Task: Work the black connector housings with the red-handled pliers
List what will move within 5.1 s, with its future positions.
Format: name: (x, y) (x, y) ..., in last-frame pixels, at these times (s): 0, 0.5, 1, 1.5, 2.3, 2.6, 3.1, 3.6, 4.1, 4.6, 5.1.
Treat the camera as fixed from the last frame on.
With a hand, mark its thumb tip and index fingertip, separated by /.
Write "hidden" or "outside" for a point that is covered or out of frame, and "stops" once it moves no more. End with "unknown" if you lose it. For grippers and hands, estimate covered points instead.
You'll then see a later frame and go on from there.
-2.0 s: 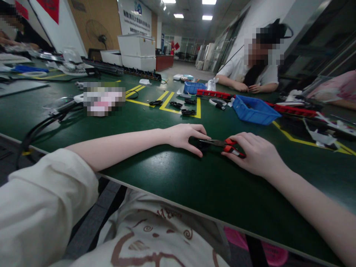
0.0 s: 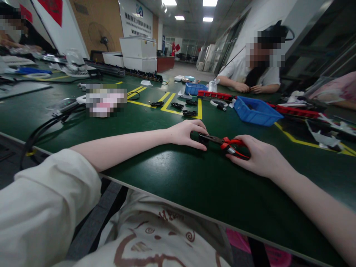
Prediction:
red-handled needle-nose pliers: (224, 144) (224, 145) (224, 146) (224, 146) (224, 145) (224, 145) (224, 146) (229, 145) (232, 146) (229, 149) (228, 150)
black connector housing: (198, 137) (198, 139) (198, 141) (198, 142) (199, 143) (199, 142) (197, 143) (199, 145) (199, 147) (198, 145) (197, 144)
left hand: (204, 150)/(208, 139) (204, 153)/(210, 140) (203, 156)/(206, 143) (204, 156)/(206, 144) (204, 153)/(214, 137) (204, 155)/(212, 137) (201, 159)/(209, 142) (200, 157)/(205, 140) (201, 157)/(211, 141) (201, 152)/(203, 147) (201, 152)/(203, 146)
right hand: (227, 155)/(231, 142) (227, 155)/(231, 142) (227, 155)/(229, 142) (227, 157)/(231, 144) (227, 155)/(232, 142) (227, 155)/(231, 142) (226, 156)/(231, 143) (231, 155)/(237, 141) (235, 155)/(239, 141) (233, 158)/(236, 143) (231, 158)/(233, 147)

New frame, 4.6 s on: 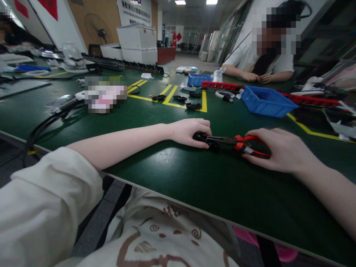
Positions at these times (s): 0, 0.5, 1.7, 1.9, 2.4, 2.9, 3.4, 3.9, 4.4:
right hand: (243, 152)/(245, 136) (240, 153)/(242, 141) (240, 154)/(241, 142) (240, 155)/(241, 142) (237, 155)/(238, 138) (242, 155)/(238, 141) (238, 155)/(237, 142) (241, 154)/(238, 141) (242, 152)/(240, 138)

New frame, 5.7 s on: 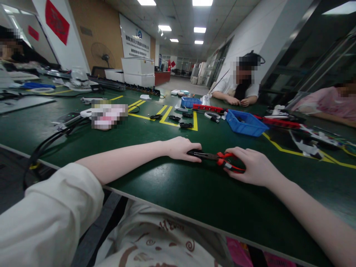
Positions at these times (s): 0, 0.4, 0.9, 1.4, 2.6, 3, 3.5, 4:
right hand: (226, 168)/(224, 154) (227, 166)/(226, 154) (226, 167)/(224, 155) (225, 168)/(223, 155) (224, 172)/(221, 161) (223, 171)/(221, 162) (223, 171)/(221, 159) (222, 169)/(221, 157)

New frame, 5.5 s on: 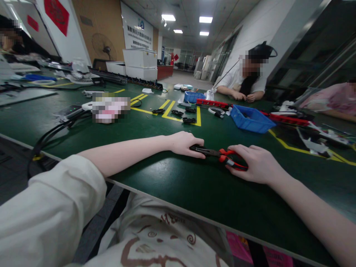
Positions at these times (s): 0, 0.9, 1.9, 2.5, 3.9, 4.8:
right hand: (228, 164)/(226, 152) (228, 164)/(227, 152) (227, 164)/(226, 152) (226, 166)/(225, 157) (229, 162)/(228, 149) (229, 157)/(224, 144)

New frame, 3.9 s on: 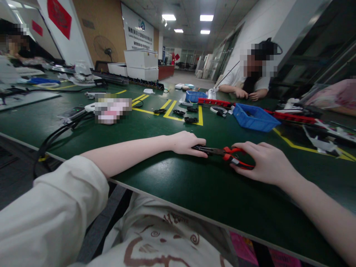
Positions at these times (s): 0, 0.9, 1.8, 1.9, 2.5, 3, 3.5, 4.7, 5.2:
red-handled needle-nose pliers: (227, 154) (226, 151) (229, 152) (228, 153) (233, 151) (232, 150) (235, 151) (236, 149) (228, 149)
black connector housing: (199, 148) (201, 148) (200, 151) (200, 149) (205, 150) (208, 149) (211, 152) (197, 148) (194, 148)
left hand: (206, 157)/(199, 149) (208, 154)/(199, 149) (204, 158)/(209, 147) (204, 152)/(209, 143) (196, 145)/(199, 150) (197, 149)/(199, 151) (204, 153)/(202, 154) (190, 146)/(192, 147) (195, 140)/(201, 137)
right hand: (232, 162)/(231, 148) (233, 157)/(227, 143) (233, 156)/(233, 145) (232, 156)/(233, 145) (236, 153)/(236, 142) (238, 154)/(234, 143) (240, 155)/(239, 144) (238, 154)/(237, 141) (227, 155)/(229, 140)

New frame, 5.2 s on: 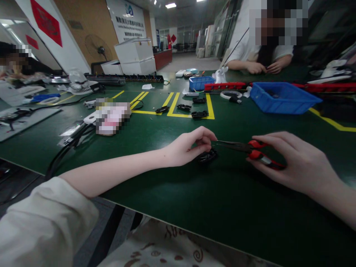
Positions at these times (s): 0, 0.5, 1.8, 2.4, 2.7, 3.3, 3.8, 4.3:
red-handled needle-nose pliers: (252, 150) (248, 152) (246, 160) stops
left hand: (208, 146)/(215, 142) (212, 149)/(216, 137) (205, 163)/(209, 158) stops
right hand: (252, 158)/(252, 139) (246, 161)/(245, 145) (249, 168)/(244, 156) (249, 170)/(243, 156) (247, 170)/(243, 156) (248, 169)/(243, 156) (248, 168)/(240, 156) (248, 166)/(244, 155)

